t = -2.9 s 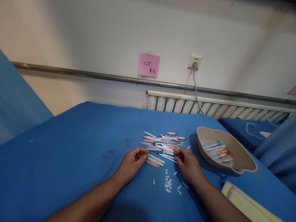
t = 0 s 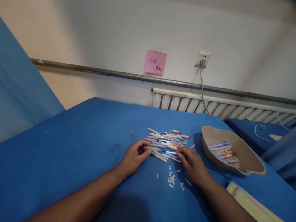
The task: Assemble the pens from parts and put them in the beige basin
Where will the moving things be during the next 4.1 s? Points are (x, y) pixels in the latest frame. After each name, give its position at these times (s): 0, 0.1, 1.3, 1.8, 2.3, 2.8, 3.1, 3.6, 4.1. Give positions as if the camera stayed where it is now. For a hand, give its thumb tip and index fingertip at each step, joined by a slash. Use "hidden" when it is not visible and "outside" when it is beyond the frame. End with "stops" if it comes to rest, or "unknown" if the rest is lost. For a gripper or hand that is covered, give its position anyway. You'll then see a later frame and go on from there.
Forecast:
pale pink pen barrel: (154, 149) (154, 148) (155, 152) (161, 161) (160, 163) (160, 159) (158, 150) (148, 142) (153, 143)
white pen refill: (172, 153) (172, 152) (170, 155) (171, 164) (169, 165) (168, 156) (163, 143) (151, 131) (159, 136)
left hand: (152, 151)/(152, 148) (152, 150)/(151, 148) (156, 154)/(154, 151) (162, 165)/(160, 163) (163, 168)/(164, 164) (163, 163)/(163, 161) (157, 155)/(159, 153) (148, 147)/(149, 143) (153, 149)/(152, 146)
right hand: (180, 154)/(177, 156) (180, 153)/(177, 155) (177, 156)/(175, 160) (171, 163)/(168, 156) (175, 160)/(168, 156) (202, 140)/(190, 141) (188, 150)/(189, 152) (185, 155)/(184, 156) (193, 150)/(189, 148)

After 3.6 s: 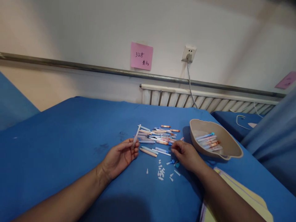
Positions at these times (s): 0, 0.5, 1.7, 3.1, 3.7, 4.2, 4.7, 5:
pale pink pen barrel: (135, 141) (140, 141) (142, 149) (144, 158) stops
white pen refill: (138, 129) (146, 133) (154, 147) (154, 158) hidden hidden hidden hidden
pink pen upper tube: hidden (180, 143) (172, 140) (158, 158) (160, 159) (158, 159) stops
left hand: (135, 146)/(137, 141) (140, 147)/(139, 144) (145, 152)/(145, 149) (150, 162)/(151, 160) (151, 163)/(148, 164) (151, 159)/(146, 162) (148, 152)/(147, 161) (151, 160)/(148, 160)
right hand: (174, 149)/(172, 150) (181, 144)/(178, 142) (175, 142)/(174, 144) (161, 160)/(157, 160) (160, 162)/(156, 163) stops

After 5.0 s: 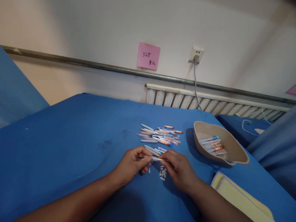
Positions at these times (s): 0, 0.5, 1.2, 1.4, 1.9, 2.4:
pale pink pen barrel: (149, 158) (150, 156) (150, 156) (149, 157) (146, 147) (149, 153)
pink pen upper tube: (160, 160) (160, 159) (162, 159) (162, 160) (163, 144) (158, 153)
left hand: (154, 159)/(151, 159) (151, 152)/(150, 158) (155, 162)/(154, 155) (154, 160)/(154, 159) (149, 151)/(148, 147) (156, 161)/(156, 152)
right hand: (162, 162)/(159, 162) (163, 161)/(160, 161) (163, 162)/(159, 162) (162, 163)/(160, 160) (170, 152)/(169, 139) (163, 156)/(162, 155)

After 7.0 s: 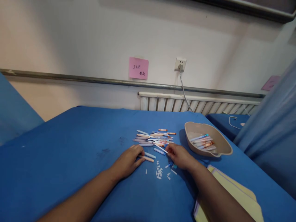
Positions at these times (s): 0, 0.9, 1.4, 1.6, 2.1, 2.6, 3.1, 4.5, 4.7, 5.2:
pale pink pen barrel: (147, 158) (134, 142) (136, 146) (136, 147) (136, 147) (138, 148) (141, 153) (150, 161) (149, 152) (143, 154)
white pen refill: (161, 148) (155, 150) (152, 153) (151, 154) (152, 152) (155, 150) (154, 153) (157, 156) (154, 147) (148, 142)
left hand: (145, 158)/(145, 158) (140, 143)/(141, 141) (144, 148)/(142, 150) (144, 149)/(142, 152) (144, 148)/(144, 147) (141, 148)/(144, 151) (144, 154)/(147, 154) (153, 163)/(154, 165) (152, 157)/(152, 158) (148, 151)/(150, 151)
right hand: (169, 154)/(166, 154) (161, 155)/(161, 155) (158, 157)/(159, 159) (156, 158)/(157, 161) (156, 156)/(157, 158) (160, 153)/(160, 155) (162, 154)/(159, 155) (175, 138)/(157, 139) (174, 137)/(171, 141) (173, 166)/(170, 163)

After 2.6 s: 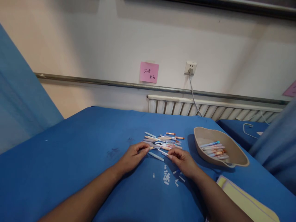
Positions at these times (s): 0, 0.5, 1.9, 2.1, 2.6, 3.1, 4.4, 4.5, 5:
pale pink pen barrel: (147, 149) (150, 154) (158, 163) (158, 154) (152, 156) (149, 155) (150, 153) (151, 151) (154, 154)
white pen refill: (163, 152) (162, 155) (166, 159) (162, 150) (157, 144) (153, 142) (155, 143) (155, 144) (158, 149)
light blue pen upper tube: (168, 154) (168, 154) (168, 154) (168, 154) (168, 154) (168, 154) (169, 150) (169, 148) (172, 148)
left hand: (151, 149)/(153, 152) (153, 156)/(156, 156) (162, 166)/(162, 168) (160, 159)/(160, 160) (157, 152)/(158, 153) (154, 149)/(155, 149) (155, 151)/(155, 151) (156, 152)/(156, 153) (158, 156)/(158, 157)
right hand: (169, 156)/(168, 158) (170, 157)/(167, 158) (186, 142)/(167, 141) (184, 141)/(180, 144) (181, 171)/(178, 167) (180, 169)/(178, 167) (171, 154)/(170, 153) (171, 151)/(171, 152) (176, 145)/(176, 154)

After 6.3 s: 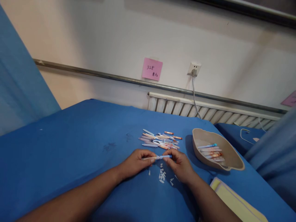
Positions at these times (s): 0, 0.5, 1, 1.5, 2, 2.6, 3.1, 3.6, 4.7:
pale pink pen barrel: (149, 158) (150, 161) (151, 163) (151, 162) (149, 163) (150, 165) (150, 152) (149, 151) (150, 158)
light blue pen upper tube: (166, 157) (164, 161) (161, 163) (159, 162) (159, 166) (163, 166) (158, 147) (156, 145) (161, 156)
blue pen clicker cap: (174, 164) (174, 164) (174, 164) (174, 164) (174, 164) (174, 164) (174, 164) (174, 163) (171, 155)
left hand: (155, 161)/(159, 161) (157, 164)/(160, 165) (158, 166)/(160, 166) (157, 165)/(160, 166) (157, 164)/(160, 165) (158, 167)/(161, 162) (155, 152)/(156, 153) (155, 151)/(154, 151) (155, 160)/(159, 160)
right hand: (164, 158)/(164, 159) (161, 163)/(161, 164) (161, 162)/(161, 166) (160, 164)/(161, 166) (159, 165)/(160, 170) (159, 165)/(160, 169) (180, 146)/(179, 151) (175, 167)/(173, 164) (170, 155)/(169, 158)

